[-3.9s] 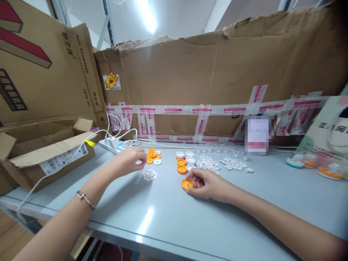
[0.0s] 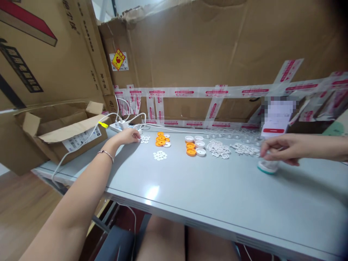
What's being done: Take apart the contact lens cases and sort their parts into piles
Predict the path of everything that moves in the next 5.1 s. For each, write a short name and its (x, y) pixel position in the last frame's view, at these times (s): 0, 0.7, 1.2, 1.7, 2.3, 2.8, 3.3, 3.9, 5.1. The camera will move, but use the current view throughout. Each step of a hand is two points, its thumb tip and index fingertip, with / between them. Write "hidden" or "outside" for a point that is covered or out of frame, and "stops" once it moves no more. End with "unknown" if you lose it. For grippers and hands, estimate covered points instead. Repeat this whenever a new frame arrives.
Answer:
teal case lid: hidden (204, 172) hidden hidden hidden (195, 158) (198, 161) hidden hidden
clear plastic case cup: hidden (206, 161) (208, 155) (205, 146) (208, 147) (208, 150) (221, 130) hidden hidden
white round inner cap: hidden (204, 168) (204, 159) (201, 151) (199, 155) (197, 155) (200, 159) stops
left hand: (139, 141)/(140, 140) (149, 128)/(150, 126) (212, 174)/(203, 163) (216, 159)/(213, 157) (216, 166)/(212, 166) (213, 165)/(214, 165) (219, 169)/(205, 166) (217, 168)/(209, 167) (214, 170)/(208, 166)

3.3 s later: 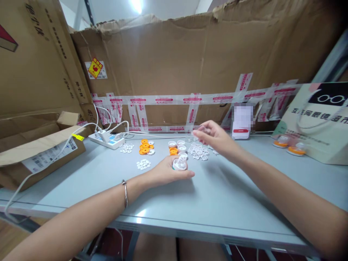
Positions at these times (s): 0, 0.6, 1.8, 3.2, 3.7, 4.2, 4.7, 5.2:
teal case lid: (177, 167) hidden hidden (180, 177) stops
white round inner cap: (179, 165) (182, 167) (182, 164) (180, 173) stops
white lens holder stem: (182, 159) (185, 161) (185, 159) (182, 150) (179, 148) (182, 155) (179, 151) (174, 145)
white lens basket cover: hidden hidden hidden hidden hidden (183, 156) (182, 150) (195, 140)
left hand: (196, 174)/(184, 172) (194, 173)/(188, 173) (192, 175)/(187, 172) (182, 163)/(185, 150) (181, 154)/(182, 148) (180, 158)/(183, 156) (179, 156)/(183, 151) (177, 151)/(177, 145)
right hand: (195, 132)/(201, 131) (212, 140)/(213, 134) (181, 163)/(181, 163) (185, 153)/(181, 145) (183, 151)/(182, 148) (180, 156)/(176, 154) (179, 152)/(180, 155) (194, 138)/(198, 139)

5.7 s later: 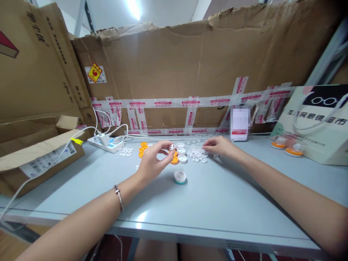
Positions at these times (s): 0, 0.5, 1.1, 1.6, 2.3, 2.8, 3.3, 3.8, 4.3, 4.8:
white lens holder stem: (173, 148) (176, 146) (180, 149) (178, 159) (179, 157) (172, 147) (177, 147) (214, 141) (224, 148) hidden
white lens basket cover: hidden (180, 148) (182, 147) (180, 159) (182, 157) (205, 149) hidden hidden hidden hidden
left hand: (173, 152)/(175, 147) (177, 150)/(173, 142) (178, 156)/(183, 150) (177, 160)/(180, 158) (177, 158)/(178, 158) (170, 150)/(176, 147) (177, 152)/(175, 143) (180, 158)/(179, 157) (179, 187)/(176, 172) (180, 180)/(179, 170)
right hand: (203, 149)/(203, 149) (183, 149)/(179, 147) (181, 151)/(184, 153) (179, 156)/(179, 159) (182, 155)/(183, 156) (203, 149)/(204, 150) (183, 146)/(180, 147) (211, 143)/(213, 142) (220, 149)/(226, 148) (177, 180)/(180, 169)

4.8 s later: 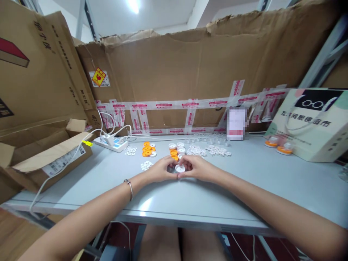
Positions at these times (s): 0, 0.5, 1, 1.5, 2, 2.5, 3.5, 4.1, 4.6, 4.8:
white round inner cap: (180, 168) (181, 167) (182, 155) (175, 151) stops
small white gear: hidden hidden (176, 164) (176, 164) (176, 164) (179, 166) hidden hidden (143, 166) (144, 167)
left hand: (181, 177)/(180, 169) (181, 173)/(180, 168) (179, 173)/(182, 167) (178, 174)/(182, 167) (179, 170)/(183, 163) (180, 168)/(181, 169) (179, 171)/(177, 171) (173, 167)/(173, 168) (142, 164)/(144, 168) (143, 166)/(145, 169)
right hand: (178, 177)/(181, 168) (181, 173)/(181, 167) (182, 159)/(179, 152) (174, 151)/(173, 146) (182, 172)/(180, 165) (183, 172)/(179, 167) (182, 175)/(179, 169) stops

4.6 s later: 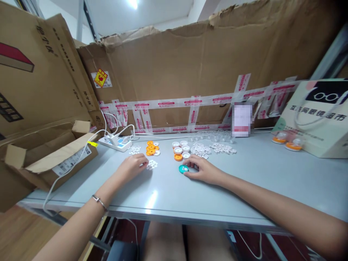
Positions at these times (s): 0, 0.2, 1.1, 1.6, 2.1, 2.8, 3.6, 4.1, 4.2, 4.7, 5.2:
small white gear: (186, 170) (186, 170) (185, 168) (166, 164) (148, 160) (144, 165) hidden hidden hidden hidden hidden
left hand: (146, 163)/(148, 166) (147, 165)/(149, 167) (184, 168)/(187, 170) (185, 170)/(186, 170) (147, 159)/(148, 160) (142, 165)/(143, 165) (181, 167)/(177, 168) stops

